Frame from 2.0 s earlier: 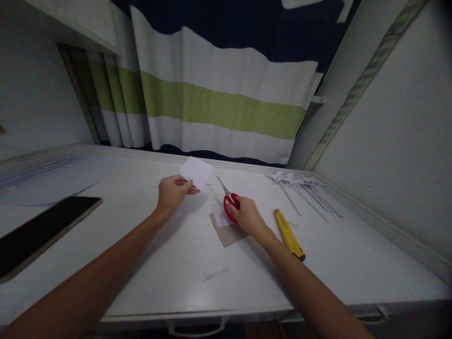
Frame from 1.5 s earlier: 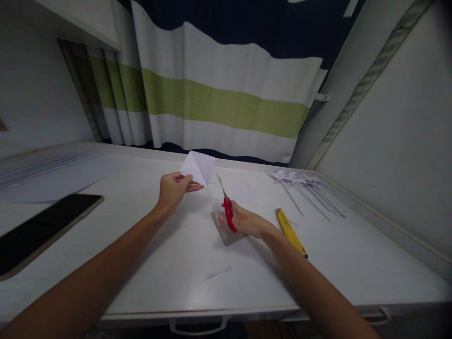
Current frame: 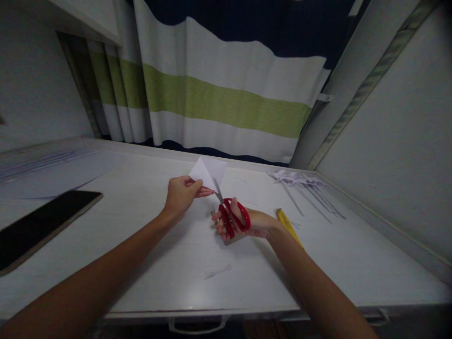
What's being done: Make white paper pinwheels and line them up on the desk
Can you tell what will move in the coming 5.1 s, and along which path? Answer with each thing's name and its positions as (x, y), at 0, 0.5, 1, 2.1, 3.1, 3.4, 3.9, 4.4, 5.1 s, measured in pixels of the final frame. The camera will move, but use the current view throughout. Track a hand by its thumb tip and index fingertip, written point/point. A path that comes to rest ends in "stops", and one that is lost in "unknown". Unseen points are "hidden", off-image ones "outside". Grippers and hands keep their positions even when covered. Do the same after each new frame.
white paper square (pinwheel): (208, 173) (209, 174) (209, 174) (207, 175) (205, 178) (221, 196) (234, 209) (244, 223) (233, 222)
red-handled scissors: (228, 207) (228, 208) (228, 207) (229, 206) (248, 200) (248, 202) (257, 202) stops
small white paper slip: (223, 215) (223, 215) (223, 215) (223, 215) (223, 215) (223, 215) (222, 213) (221, 211) (208, 202)
left hand: (206, 182)/(205, 186) (206, 182)/(206, 187) (206, 182)/(206, 187) (205, 182)/(204, 186) (201, 183)/(197, 188) (212, 194)/(208, 201) (228, 205)/(227, 220) (218, 213)/(225, 207) (216, 199)/(220, 198)
right hand: (229, 198)/(216, 221) (229, 197)/(213, 221) (230, 195)/(214, 221) (225, 199)/(224, 221) (242, 200)/(248, 208) (251, 205)/(254, 203) (236, 196)/(240, 208) (244, 211)/(244, 214) (239, 206)/(239, 212)

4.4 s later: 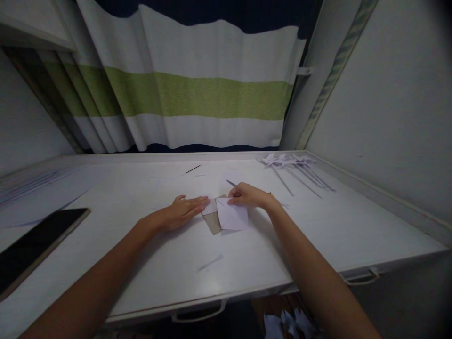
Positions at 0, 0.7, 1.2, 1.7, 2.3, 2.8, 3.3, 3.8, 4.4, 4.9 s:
white paper square (pinwheel): (232, 214) (223, 215) (223, 218) (223, 220) (223, 220) (223, 221) (224, 219) (224, 220) (222, 220) (220, 221)
small white paper slip: (210, 206) (195, 199) (195, 195) stops
left hand: (204, 208)/(213, 201) (200, 196)/(205, 194) (214, 224)/(220, 222) (213, 223)/(215, 221) (212, 223)/(221, 216) (212, 225)/(223, 220) stops
right hand: (231, 202)/(232, 205) (226, 198)/(227, 204) (224, 205)/(222, 209) (227, 211)/(224, 216) (228, 211)/(226, 217) (228, 211)/(226, 217) (242, 216)/(244, 218) (238, 214)/(245, 226) (231, 214)/(229, 219) (226, 218)/(225, 218)

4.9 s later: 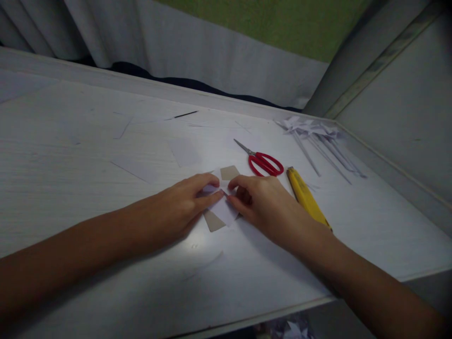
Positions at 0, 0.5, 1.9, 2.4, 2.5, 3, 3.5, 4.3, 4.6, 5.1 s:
left hand: (209, 205)/(229, 198) (206, 206)/(229, 198) (212, 211)/(217, 220) (227, 208)/(226, 209) (224, 203)/(224, 207) (219, 197)/(222, 193) (222, 204)/(225, 203) (220, 208)/(225, 207) (219, 207)/(225, 206) (209, 182)/(214, 179)

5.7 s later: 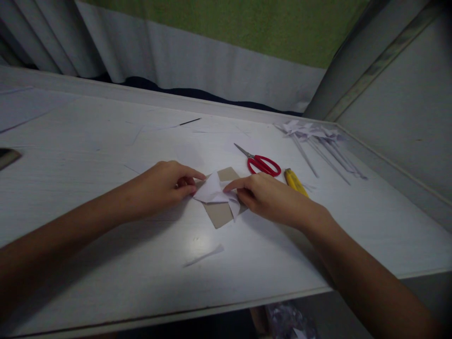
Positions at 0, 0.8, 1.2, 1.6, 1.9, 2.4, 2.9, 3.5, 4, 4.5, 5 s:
white paper square (pinwheel): (218, 192) (218, 192) (220, 193) (221, 194) (223, 194) (221, 193) (223, 195) (225, 195) stops
left hand: (197, 187)/(205, 181) (198, 189)/(204, 191) (202, 187)/(208, 190) (211, 187)/(217, 187) (216, 190)/(222, 186) (208, 186)/(214, 187) (217, 187)/(219, 186) (219, 190)/(221, 191) (217, 194)/(225, 193) (217, 194)/(225, 196) (217, 194)/(227, 197)

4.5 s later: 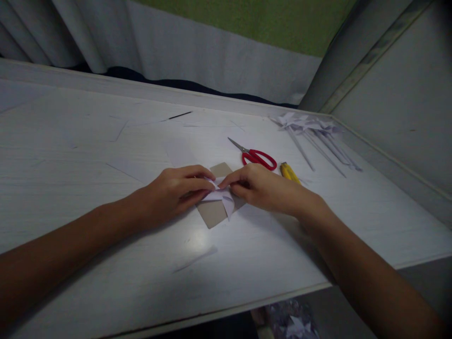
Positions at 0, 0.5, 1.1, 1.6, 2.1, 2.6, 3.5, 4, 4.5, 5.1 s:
yellow utility knife: (290, 175) (290, 175) (290, 175) (290, 175) (290, 175) (290, 175) (290, 175) (299, 197) (312, 151) (277, 172)
left hand: (208, 192)/(218, 194) (208, 192)/(220, 195) (208, 197)/(223, 195) (213, 199)/(223, 194) (213, 200)/(221, 195) (212, 199)/(221, 196) (212, 202)/(221, 196) (210, 202)/(219, 195) (226, 212)/(224, 205) (222, 211)/(226, 200)
right hand: (235, 189)/(216, 192) (233, 187)/(215, 192) (232, 191)/(223, 193) (229, 192)/(220, 193) (228, 191)/(218, 192) (224, 199)/(225, 197) (291, 161)/(277, 162) (307, 193)/(283, 190) (258, 147)/(260, 147) (239, 175)/(242, 171)

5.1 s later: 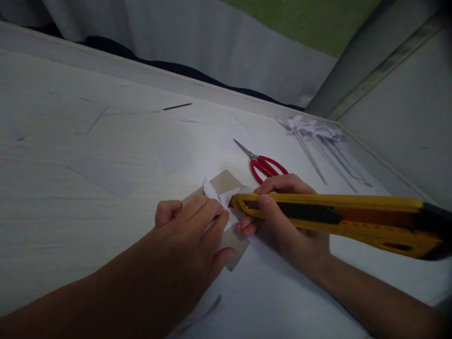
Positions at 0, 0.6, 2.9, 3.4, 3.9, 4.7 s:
yellow utility knife: (339, 218) (308, 221) (282, 265) (282, 263) (299, 210) (285, 183)
left hand: (230, 246)/(233, 226) (213, 224)/(225, 223) unknown
right hand: (258, 199)/(261, 193) (253, 210)/(257, 200) (251, 236)/(249, 242) (250, 235)/(251, 242) (281, 199)/(287, 182) (250, 184)/(258, 197)

